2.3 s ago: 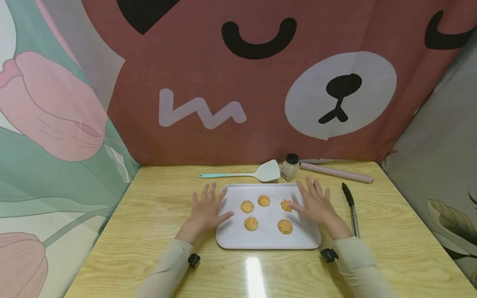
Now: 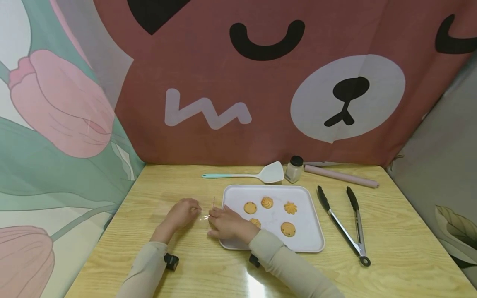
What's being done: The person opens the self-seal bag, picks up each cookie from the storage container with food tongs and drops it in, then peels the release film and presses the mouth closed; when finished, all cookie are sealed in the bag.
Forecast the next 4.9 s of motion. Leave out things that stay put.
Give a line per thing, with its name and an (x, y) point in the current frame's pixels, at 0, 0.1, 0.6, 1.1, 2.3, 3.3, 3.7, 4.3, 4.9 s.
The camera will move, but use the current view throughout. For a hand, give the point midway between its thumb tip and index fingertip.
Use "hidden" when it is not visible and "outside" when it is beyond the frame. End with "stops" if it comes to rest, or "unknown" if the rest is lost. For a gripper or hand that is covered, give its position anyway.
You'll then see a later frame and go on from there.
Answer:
black-tipped metal tongs: (348, 227) (348, 227) (348, 227) (348, 227) (348, 227) (348, 227) (350, 230) (350, 228) (353, 215)
left hand: (202, 212) (201, 210) (197, 203) (198, 201) (203, 200) stops
right hand: (209, 227) (210, 227) (211, 226) (214, 225) (289, 204) (352, 212) (350, 220) (352, 217) (353, 206)

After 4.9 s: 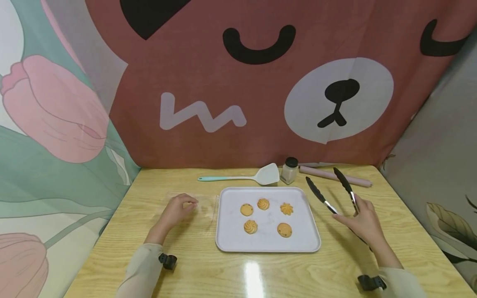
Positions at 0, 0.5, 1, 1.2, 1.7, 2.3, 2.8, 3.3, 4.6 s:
black-tipped metal tongs: (345, 211) (327, 208) (302, 208) (294, 210) (281, 212) (279, 213) (278, 213) (278, 214) (243, 214)
round chocolate chip cookie: (247, 209) (247, 209) (247, 209) (247, 209) (247, 209) (247, 209) (247, 209) (246, 209) (211, 211)
right hand: (347, 205) (328, 204) (302, 208) (294, 210) (282, 212) (280, 213) (279, 213) (279, 214) (243, 214)

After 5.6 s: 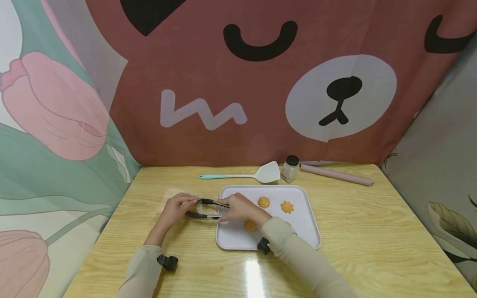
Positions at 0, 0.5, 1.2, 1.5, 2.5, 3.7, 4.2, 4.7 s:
black-tipped metal tongs: (218, 211) (216, 212) (229, 212) (241, 211) (281, 228) (284, 233) (284, 234) (276, 228)
swirl cookie: (250, 225) (250, 225) (250, 225) (250, 225) (250, 225) (251, 224) (251, 223) (242, 217)
right hand: (219, 212) (216, 214) (230, 212) (244, 211) (285, 230) (287, 237) (287, 237) (279, 229)

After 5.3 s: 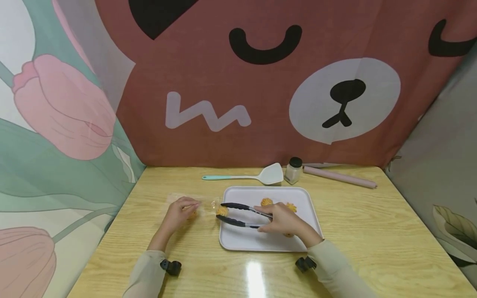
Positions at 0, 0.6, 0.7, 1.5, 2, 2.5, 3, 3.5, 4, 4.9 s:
black-tipped metal tongs: (255, 219) (242, 216) (238, 215) (222, 213) (227, 214) (245, 217) (289, 217) (293, 216) stops
swirl cookie: (221, 212) (210, 211) (207, 210) (195, 209) stops
right hand: (257, 219) (242, 217) (238, 216) (223, 214) (230, 214) (249, 218) (294, 220) (297, 216) stops

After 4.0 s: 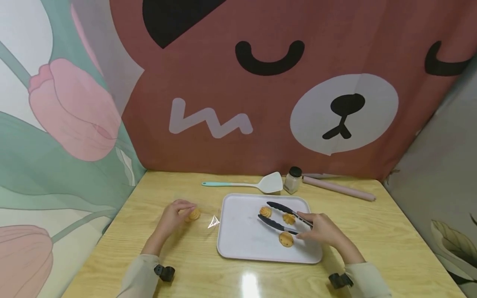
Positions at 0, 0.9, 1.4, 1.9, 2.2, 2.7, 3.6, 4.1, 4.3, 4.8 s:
black-tipped metal tongs: (295, 225) (294, 224) (290, 225) (260, 226) (246, 225) (234, 223) (225, 220) (237, 221) (248, 221) (293, 223)
swirl cookie: (265, 212) (265, 211) (261, 212) (228, 216) (215, 218) (204, 215) (200, 213) stops
right hand: (298, 224) (297, 224) (293, 226) (262, 227) (248, 226) (235, 223) (226, 220) (239, 221) (252, 223) (297, 224)

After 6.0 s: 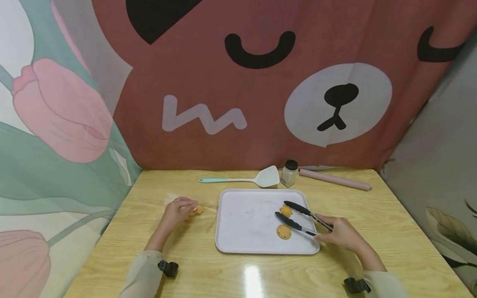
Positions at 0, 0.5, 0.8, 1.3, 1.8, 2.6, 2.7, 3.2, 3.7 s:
black-tipped metal tongs: (314, 226) (316, 227) (317, 227) (317, 227) (296, 220) (244, 216) (240, 216) (227, 218) (225, 217)
flower-shaped cookie: (286, 211) (286, 211) (286, 211) (285, 211) (263, 208) (211, 212) (208, 213) (198, 215) (195, 215)
right hand: (316, 227) (320, 228) (320, 228) (321, 229) (299, 221) (244, 217) (241, 217) (228, 218) (228, 218)

